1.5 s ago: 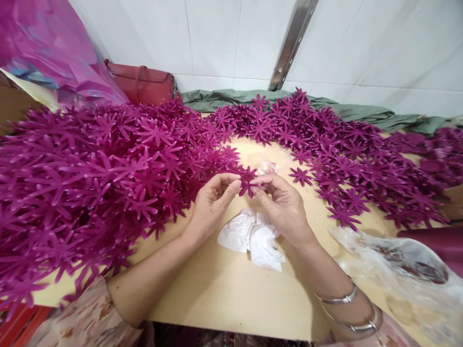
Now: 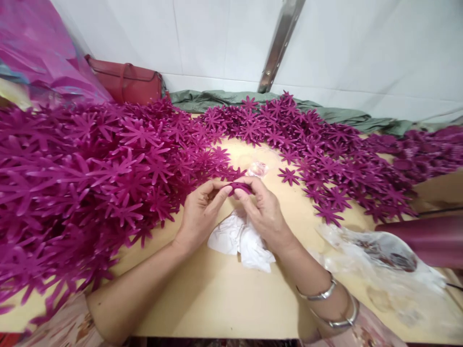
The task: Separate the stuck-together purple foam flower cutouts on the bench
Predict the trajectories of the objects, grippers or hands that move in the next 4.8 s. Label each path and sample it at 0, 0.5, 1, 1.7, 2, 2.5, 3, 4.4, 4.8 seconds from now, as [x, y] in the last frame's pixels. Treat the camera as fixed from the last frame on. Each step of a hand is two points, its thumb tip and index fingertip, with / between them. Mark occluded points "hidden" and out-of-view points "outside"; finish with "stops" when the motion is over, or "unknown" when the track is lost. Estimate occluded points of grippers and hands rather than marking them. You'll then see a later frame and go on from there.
purple foam flower cutout stack: [237, 187] [238, 187] [229, 187] [247, 195] [226, 180] [227, 187] [230, 188] [225, 188] [225, 188]
crumpled white tissue: [242, 240] [242, 240] [242, 240] [242, 240] [242, 240] [240, 239] [255, 241] stops
small clear plastic cup: [257, 167] [257, 167] [257, 167] [274, 164] [276, 170] [266, 176] [271, 172] [282, 206] [279, 210]
left hand: [232, 189]/[231, 190] [236, 190]/[235, 192] [225, 186]/[229, 193] [241, 192]/[242, 197] [227, 179]/[227, 183] [223, 182]/[226, 189] [225, 184]/[228, 191] [224, 180]/[225, 189] [223, 179]/[225, 189]
right hand: [237, 189]/[234, 183] [238, 189]/[230, 189] [269, 173]/[288, 149] [262, 172]/[276, 152] [263, 175]/[279, 154] [255, 230]/[255, 223] [271, 184]/[288, 165] [289, 212]/[283, 193] [289, 215]/[280, 197]

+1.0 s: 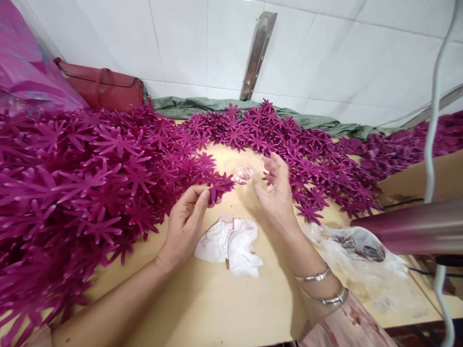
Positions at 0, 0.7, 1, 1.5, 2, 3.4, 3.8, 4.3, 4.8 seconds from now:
purple foam flower cutout stack: [214, 194] [233, 201] [212, 186] [212, 194] [215, 195] [210, 195] [210, 195] [208, 193] [212, 194]
crumpled white tissue: [230, 244] [230, 244] [230, 244] [227, 247] [241, 248] stops
small clear plastic cup: [244, 172] [258, 168] [260, 175] [250, 181] [255, 177] [266, 210] [264, 214] [273, 185] [245, 177]
left hand: [210, 193]/[215, 200] [227, 198]/[229, 203] [212, 186]/[213, 190] [207, 190]/[212, 196] [210, 192]/[213, 198] [208, 188]/[210, 196] [207, 187]/[210, 196] [207, 187]/[209, 194] [210, 190]/[212, 198]
right hand: [253, 178]/[269, 154] [247, 177]/[259, 157] [248, 179]/[262, 159] [242, 235]/[242, 228] [256, 188]/[271, 169] [273, 215]/[267, 197] [274, 218]/[265, 201] [259, 194]/[268, 179] [254, 195]/[263, 179]

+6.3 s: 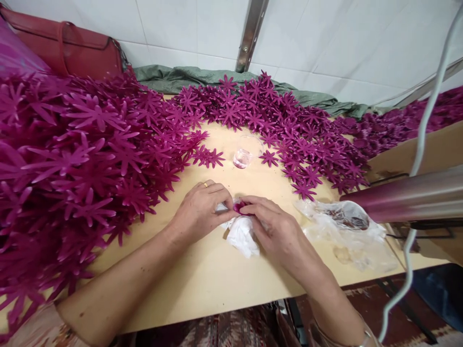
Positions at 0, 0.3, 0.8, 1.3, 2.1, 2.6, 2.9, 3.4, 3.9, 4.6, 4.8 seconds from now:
purple foam flower cutout stack: [240, 206] [250, 201] [246, 206] [242, 198] [247, 191] [223, 174] [220, 172] [222, 176] stops
left hand: [239, 212]/[230, 209] [238, 212]/[228, 210] [237, 211]/[227, 208] [242, 221]/[239, 219] [250, 247]/[245, 246] [223, 174]/[220, 179] [220, 173]/[217, 183] [222, 178]/[221, 187] [215, 175]/[211, 184] [223, 177]/[216, 182] [219, 172]/[212, 184]
right hand: [252, 217]/[235, 213] [261, 206]/[255, 203] [252, 207]/[250, 201] [249, 208]/[241, 210] [253, 194]/[251, 193] [230, 168]/[234, 160] [226, 176]/[224, 171] [232, 176]/[227, 181] [236, 173]/[234, 181] [230, 176]/[228, 180] [231, 176]/[228, 180]

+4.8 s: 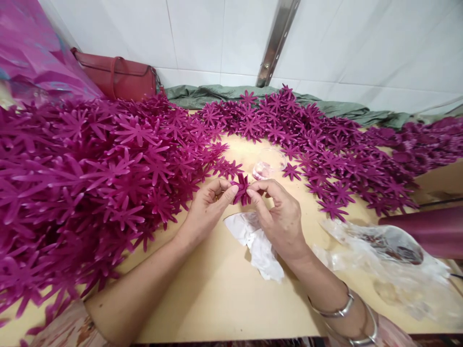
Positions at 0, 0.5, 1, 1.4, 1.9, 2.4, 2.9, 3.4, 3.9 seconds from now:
purple foam flower cutout stack: [242, 190] [256, 180] [255, 181] [253, 185] [245, 185] [241, 188] [247, 189] [243, 190] [248, 188]
purple foam flower cutout: hidden [221, 177] [219, 176] [222, 177] [225, 191] [220, 191] [222, 192] [219, 191] [226, 191]
left hand: [241, 186]/[233, 197] [218, 175]/[210, 185] [212, 173]/[208, 185] [215, 175]/[210, 178] [237, 189]/[241, 186] [236, 187]/[236, 192] [237, 189]/[240, 192] [233, 187]/[234, 187] [244, 196]/[236, 187]
right hand: [253, 190]/[249, 194] [265, 183]/[265, 184] [260, 185]/[263, 180] [256, 190]/[258, 184] [253, 188]/[252, 186] [249, 190]/[250, 186] [256, 185]/[251, 174] [245, 195]/[251, 192] [251, 189]/[257, 178]

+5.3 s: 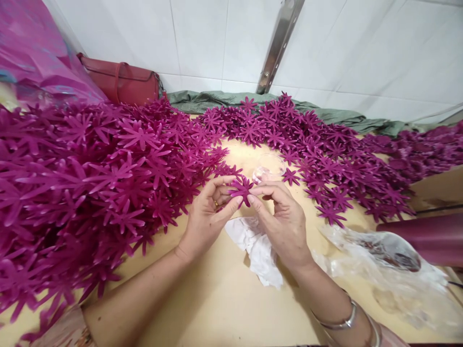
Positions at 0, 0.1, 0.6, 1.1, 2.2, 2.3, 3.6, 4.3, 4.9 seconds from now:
purple foam flower cutout stack: [242, 190] [242, 190] [256, 183] [243, 194] [257, 205] [255, 199] [244, 194] [258, 185] [255, 196]
left hand: [242, 197]/[234, 180] [241, 196]/[235, 185] [224, 186]/[230, 181] [236, 195]/[235, 195] [224, 186]/[222, 183] [221, 183]/[216, 176] [245, 199]/[241, 187] [220, 183]/[217, 173] [229, 187]/[229, 177]
right hand: [251, 195]/[250, 195] [252, 194]/[251, 194] [261, 187]/[259, 187] [247, 196]/[243, 194] [256, 188]/[259, 204] [258, 187]/[257, 199] [253, 196]/[251, 200] [270, 186]/[266, 188] [257, 188]/[260, 204]

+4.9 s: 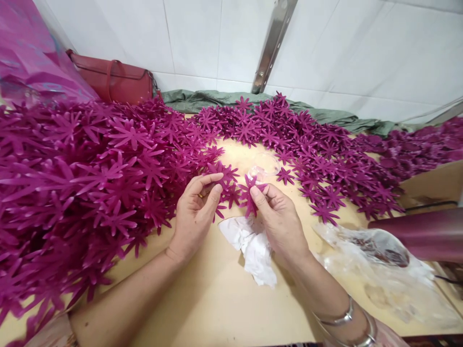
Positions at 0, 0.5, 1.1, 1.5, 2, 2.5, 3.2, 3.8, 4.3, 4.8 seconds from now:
purple foam flower cutout stack: [250, 196] [247, 204] [242, 190] [246, 190] [237, 192] [238, 195] [260, 180] [238, 192] [238, 192] [249, 185]
small clear plastic cup: [256, 173] [256, 173] [269, 169] [285, 169] stops
left hand: [223, 186]/[224, 177] [216, 184]/[214, 177] [215, 185]/[206, 162] [229, 192]/[228, 178] [240, 201]/[235, 180] [240, 201]/[237, 187] [217, 184]/[218, 173] [239, 201]/[236, 180] [234, 195]/[232, 187] [215, 184]/[216, 178]
right hand: [251, 188]/[254, 204] [243, 193]/[245, 202] [245, 189]/[247, 170] [253, 186]/[254, 170] [246, 197]/[241, 194] [247, 197]/[243, 198] [272, 175]/[258, 184] [245, 197]/[243, 195] [249, 194]/[248, 195] [269, 178]/[260, 185]

